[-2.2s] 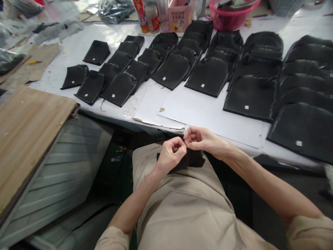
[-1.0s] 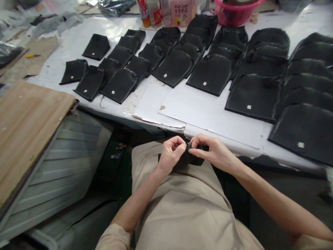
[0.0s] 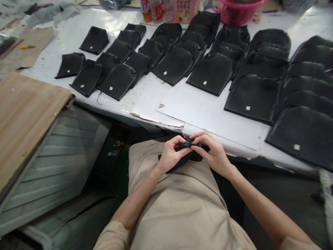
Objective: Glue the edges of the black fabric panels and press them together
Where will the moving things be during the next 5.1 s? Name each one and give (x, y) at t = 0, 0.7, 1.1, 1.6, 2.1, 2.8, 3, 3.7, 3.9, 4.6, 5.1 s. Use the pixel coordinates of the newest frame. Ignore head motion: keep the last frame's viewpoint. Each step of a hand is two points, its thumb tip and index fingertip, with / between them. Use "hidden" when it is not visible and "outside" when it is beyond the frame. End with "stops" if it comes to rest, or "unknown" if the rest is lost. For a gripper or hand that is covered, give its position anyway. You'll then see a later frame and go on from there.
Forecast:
left hand: (195, 148)/(187, 148) (195, 149)/(188, 149) (193, 147)/(188, 148) (194, 147)/(188, 149) (193, 147)/(189, 148) (192, 146)/(187, 148) (193, 146)/(188, 149) (192, 146)/(190, 148) (191, 146)/(189, 148) (188, 145)/(182, 149) (182, 144)/(178, 150)

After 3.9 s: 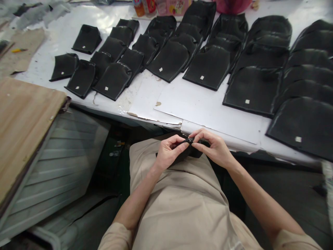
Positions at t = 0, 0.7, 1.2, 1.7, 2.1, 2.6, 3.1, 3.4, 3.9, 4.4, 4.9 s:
black fabric panel pair: (188, 150) (181, 150) stops
left hand: (189, 144)/(187, 145) (186, 143)/(181, 147) (180, 142)/(176, 148) (179, 143)/(177, 148) (179, 143)/(177, 149) (180, 145)/(178, 151) (181, 144)/(181, 147) (182, 144)/(182, 146) (185, 147)/(185, 146) (184, 147)/(179, 153) (177, 144)/(170, 153)
right hand: (193, 144)/(195, 145) (187, 144)/(190, 146) (187, 144)/(190, 147) (184, 146)/(187, 146) (185, 143)/(188, 146) (184, 143)/(186, 146) (184, 147)/(186, 145) (184, 151)/(187, 145) (188, 145)/(187, 148) (185, 143)/(187, 145) (188, 146)/(191, 143)

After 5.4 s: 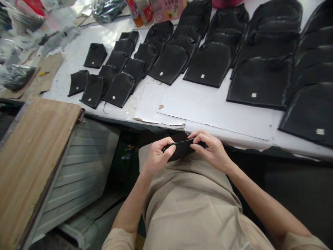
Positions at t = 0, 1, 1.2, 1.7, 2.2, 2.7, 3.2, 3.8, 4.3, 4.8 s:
black fabric panel pair: (181, 149) (179, 150) (179, 150) (178, 146) (178, 149) (177, 150) (172, 151) (172, 147) stops
left hand: (174, 145)/(173, 152) (173, 146)/(169, 151) (172, 145)/(168, 151) (163, 144)/(160, 149) (161, 143)/(159, 152) (158, 143)/(155, 153) (159, 154)/(159, 149) (175, 148)/(170, 152) (175, 148)/(172, 151) (174, 146)/(172, 149)
right hand: (191, 144)/(195, 148) (189, 143)/(195, 147) (187, 143)/(194, 146) (194, 139)/(201, 142) (195, 134)/(201, 140) (192, 134)/(199, 139) (179, 143)/(187, 143) (179, 149)/(182, 151) (179, 148)/(181, 146) (177, 149)/(178, 146)

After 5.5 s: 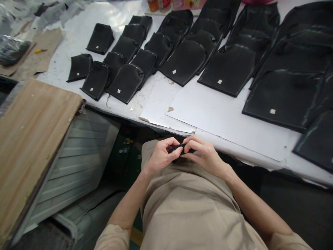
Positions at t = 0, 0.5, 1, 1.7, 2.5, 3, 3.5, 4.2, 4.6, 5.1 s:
black fabric panel pair: (180, 149) (182, 150) (185, 152) (186, 153) (187, 153) (187, 154) (189, 152) (182, 152) (180, 153) (178, 153)
left hand: (182, 148)/(180, 151) (180, 148)/(180, 151) (184, 150)/(181, 154) (183, 148)/(181, 152) (184, 147)/(183, 152) (186, 147)/(185, 152) (193, 151)/(189, 153) (177, 145)/(171, 155) (174, 145)/(171, 152) (172, 144)/(168, 152)
right hand: (182, 154)/(188, 156) (183, 153)/(186, 151) (187, 148)/(189, 145) (189, 149)/(187, 143) (188, 159)/(188, 152) (192, 149)/(192, 150) (195, 146)/(196, 148) (192, 152)/(195, 151) (191, 150)/(195, 152) (185, 144)/(192, 149)

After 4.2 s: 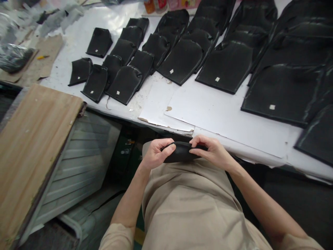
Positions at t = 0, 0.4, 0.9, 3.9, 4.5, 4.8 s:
black fabric panel with sticker: hidden hidden hidden (240, 121) (191, 147) (191, 148)
left hand: (175, 144)/(169, 154) (172, 144)/(169, 151) (170, 143)/(166, 151) (211, 158)/(209, 137) (174, 147)/(172, 138) (173, 147)/(172, 140)
right hand: (190, 150)/(193, 149) (189, 148)/(194, 150) (183, 143)/(191, 147) (209, 154)/(204, 151) (212, 129)/(213, 127) (205, 136)/(204, 134)

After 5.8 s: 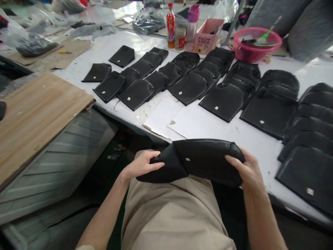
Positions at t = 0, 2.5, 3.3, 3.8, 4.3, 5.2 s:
black fabric panel with sticker: (208, 160) (178, 150) hidden hidden hidden hidden
black fabric panel: (166, 167) (176, 165) (180, 161) (181, 162) (179, 169) (183, 168)
right hand: (223, 154)/(224, 149) (204, 154)/(206, 158) (205, 158)/(209, 163) (189, 165)/(194, 169) (184, 167)/(187, 170) (187, 163)/(189, 160)

